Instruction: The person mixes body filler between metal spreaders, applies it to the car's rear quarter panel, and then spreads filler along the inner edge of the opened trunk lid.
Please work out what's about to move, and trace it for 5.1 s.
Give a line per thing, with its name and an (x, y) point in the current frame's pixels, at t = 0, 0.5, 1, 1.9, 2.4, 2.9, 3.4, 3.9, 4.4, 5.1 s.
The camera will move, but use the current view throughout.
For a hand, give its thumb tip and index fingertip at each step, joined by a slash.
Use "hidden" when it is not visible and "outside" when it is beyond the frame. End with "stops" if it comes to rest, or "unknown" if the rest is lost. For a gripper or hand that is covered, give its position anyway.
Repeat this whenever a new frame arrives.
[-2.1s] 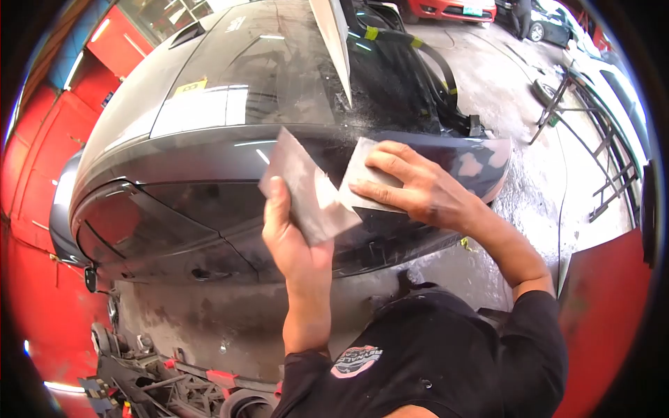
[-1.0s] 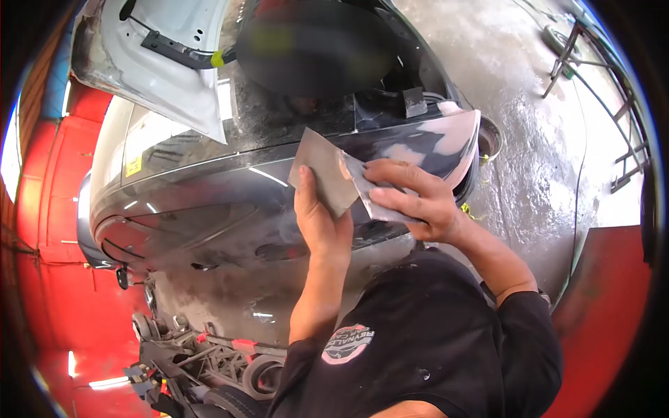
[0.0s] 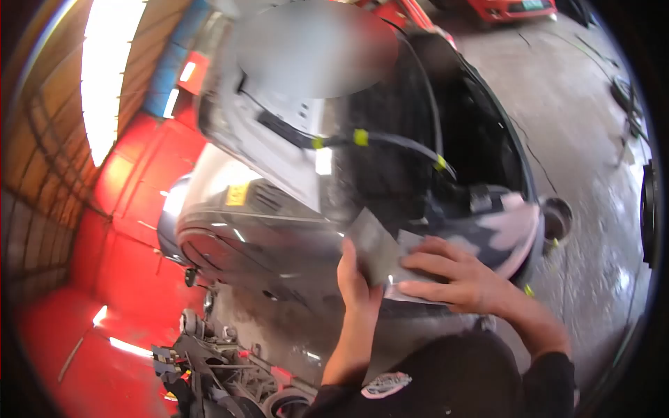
metal spreader with pink filler: (373, 246) (424, 265) (414, 278) (351, 255) (297, 278) (261, 274) (252, 269) (231, 284) stops
plain metal spreader: (420, 268) (506, 245) (431, 240) (348, 218) (294, 249) (247, 244) (243, 237) (219, 254) (221, 257) (225, 258)
small black-handled spreader: (480, 196) (480, 196) (480, 196) (385, 247) (314, 286) (342, 287) (309, 148) (250, 39) (239, 33) (242, 34)
left hand: (343, 242)/(362, 229) (399, 249)/(414, 228) (391, 264)/(409, 256) (330, 245)/(347, 251) (282, 274)/(298, 268) (238, 271)/(252, 265) (228, 271)/(239, 262) (205, 284)/(214, 274) (206, 288)/(218, 280) (211, 287)/(223, 281)
right hand: (435, 292)/(401, 288) (508, 255)/(506, 232) (483, 217)/(482, 192) (407, 267)/(388, 256) (330, 310)/(312, 298) (344, 295)/(341, 282) (304, 168)/(303, 141) (251, 56)/(255, 31) (239, 47)/(240, 25) (243, 47)/(245, 26)

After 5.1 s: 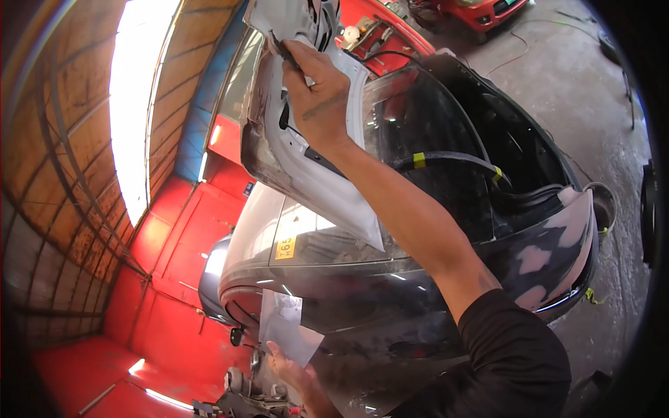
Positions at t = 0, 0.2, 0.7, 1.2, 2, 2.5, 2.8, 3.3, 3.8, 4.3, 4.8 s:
metal spreader with pink filler: (295, 342) (297, 340) (298, 335) (297, 335) (294, 340) (293, 340) (293, 335) (303, 288) (281, 301) (283, 283) (280, 294)
plain metal spreader: (281, 311) (283, 309) (285, 305) (283, 304) (280, 311) (278, 311) (278, 305) (281, 254) (255, 266) (263, 246) (258, 255)
small black-handled spreader: (285, 53) (277, 57) (270, 67) (263, 90) (257, 115) (254, 130) (261, 153) (296, 268) (320, 271) (321, 286) (306, 102)
left hand: (265, 344)/(280, 337) (268, 342)/(281, 336) (270, 337)/(282, 331) (267, 337)/(281, 329) (265, 344)/(279, 337) (264, 344)/(277, 335) (264, 339)/(274, 328) (273, 295)/(282, 274) (253, 309)/(265, 289) (256, 293)/(268, 275) (246, 300)/(255, 285)
right hand: (288, 66)/(287, 44) (281, 76)/(278, 49) (275, 89)/(273, 57) (270, 112)/(263, 80) (269, 134)/(260, 109) (266, 151)/(256, 126) (280, 167)/(265, 147) (328, 268)/(295, 261) (347, 271)/(320, 270) (352, 292)/(331, 283) (313, 118)/(308, 95)

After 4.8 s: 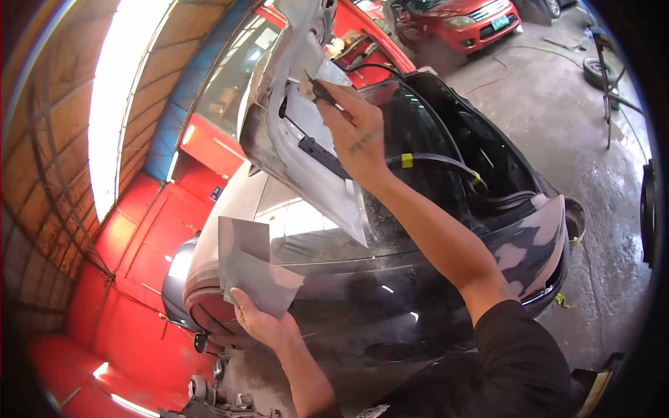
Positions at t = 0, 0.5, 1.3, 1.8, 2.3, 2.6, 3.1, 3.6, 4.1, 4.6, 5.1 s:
metal spreader with pink filler: (266, 285) (262, 299) (269, 305) (269, 310) (269, 310) (266, 315) (264, 317) (262, 321) (263, 318) stops
plain metal spreader: (244, 243) (242, 261) (251, 267) (252, 274) (253, 274) (250, 281) (247, 283) (245, 288) (246, 284) stops
small black-handled spreader: (317, 90) (292, 77) (276, 108) (307, 55) (306, 41) (294, 47) (281, 70) (270, 94) (264, 116) (312, 62) (301, 42)
left hand: (229, 291)/(238, 276) (229, 305)/(237, 291) (238, 310)/(248, 295) (239, 316)/(248, 302) (240, 316)/(250, 302) (238, 320)/(248, 307) (236, 323)/(246, 310) (235, 326)/(245, 314) (236, 322)/(246, 313) stops
right hand: (322, 105)/(318, 84) (293, 91)/(295, 69) (287, 123)/(278, 104) (311, 74)/(311, 51) (309, 59)/(311, 34) (298, 66)/(296, 41) (286, 89)/(283, 63) (279, 112)/(271, 87) (279, 137)/(267, 115) (316, 76)/(311, 59) (303, 58)/(304, 35)

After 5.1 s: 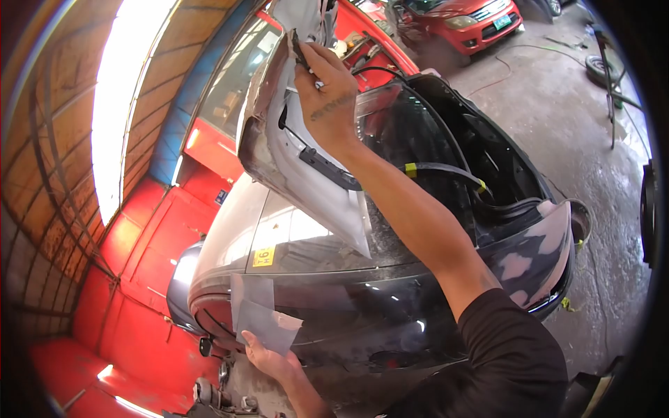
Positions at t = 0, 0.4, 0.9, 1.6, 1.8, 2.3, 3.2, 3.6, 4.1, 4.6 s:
metal spreader with pink filler: (268, 327) (266, 330) (265, 333) (264, 326) (267, 319) (291, 290) (308, 298) (295, 300) (273, 317) (264, 330)
plain metal spreader: (252, 293) (251, 297) (249, 301) (247, 292) (248, 281) (270, 251) (282, 257) (270, 251) (255, 274) (246, 290)
small black-handled spreader: (298, 51) (285, 60) (271, 92) (263, 125) (258, 136) (301, 248) (312, 266) (338, 191) (327, 45) (312, 41)
left hand: (240, 334)/(251, 320) (241, 336)/(251, 323) (239, 338)/(249, 326) (236, 331)/(245, 319) (238, 325)/(247, 310) (255, 300)/(269, 279) (271, 301)/(288, 282) (257, 305)/(273, 284) (242, 323)/(256, 305) (236, 335)/(248, 318)
right hand: (300, 68)/(301, 44) (285, 80)/(288, 53) (275, 113)/(271, 87) (276, 145)/(262, 124) (278, 154)/(262, 140) (330, 254)/(300, 239) (338, 260)/(307, 258) (357, 196)/(339, 186) (338, 59)/(331, 38) (335, 57)/(315, 41)

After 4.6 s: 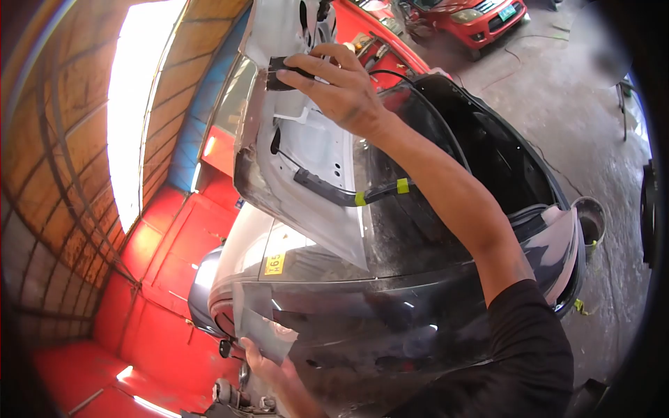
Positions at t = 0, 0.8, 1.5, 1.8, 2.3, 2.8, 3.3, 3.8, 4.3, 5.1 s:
metal spreader with pink filler: (268, 335) (275, 326) (273, 321) (277, 322) (274, 326) (272, 328) (271, 318) (269, 319) (275, 322) (280, 331)
plain metal spreader: (252, 300) (261, 294) (256, 287) (259, 288) (257, 293) (255, 295) (250, 285) (250, 287) (253, 287) (263, 298)
small black-handled spreader: (284, 73) (283, 70) (289, 124) (260, 111) (265, 165) (254, 148) (284, 234) (286, 312) (296, 213) (278, 190)
left hand: (242, 340)/(254, 325) (249, 331)/(260, 318) (247, 327)/(258, 311) (250, 328)/(262, 314) (248, 332)/(258, 316) (245, 333)/(256, 318) (244, 324)/(252, 307) (247, 322)/(262, 305) (246, 327)/(259, 313) (252, 334)/(264, 322)
right hand: (310, 85)/(286, 74) (307, 83)/(283, 77) (309, 128)/(290, 116) (285, 113)/(261, 106) (289, 174)/(268, 167) (276, 168)/(255, 164) (305, 241)/(283, 232) (315, 331)/(298, 323) (315, 219)/(298, 204) (291, 198)/(283, 185)

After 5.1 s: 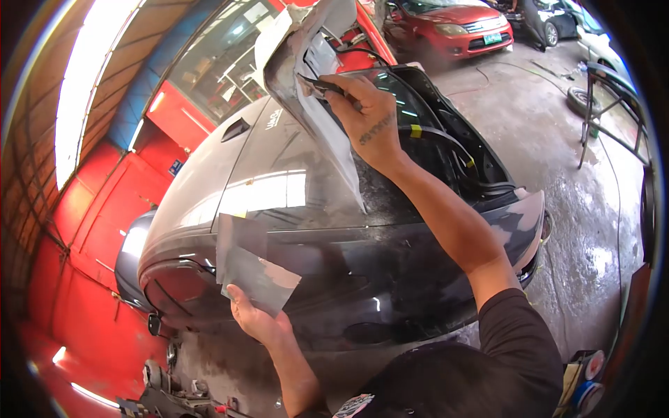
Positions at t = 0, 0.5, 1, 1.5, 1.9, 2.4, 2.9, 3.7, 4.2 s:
plain metal spreader: (241, 237) (247, 238) (241, 244) (244, 244) (244, 245) (241, 251) (244, 250) (247, 249) (249, 246)
small black-handled spreader: (318, 87) (327, 56) (310, 55) (304, 77) (305, 49) (288, 56) (280, 82) (298, 110) (321, 83)
right hand: (331, 99)/(326, 82) (329, 68)/(331, 57) (309, 68)/(313, 52) (318, 95)/(307, 81) (325, 71)/(308, 50) (306, 72)/(288, 60) (307, 96)/(284, 86) (323, 120)/(303, 115) (328, 94)/(322, 78)

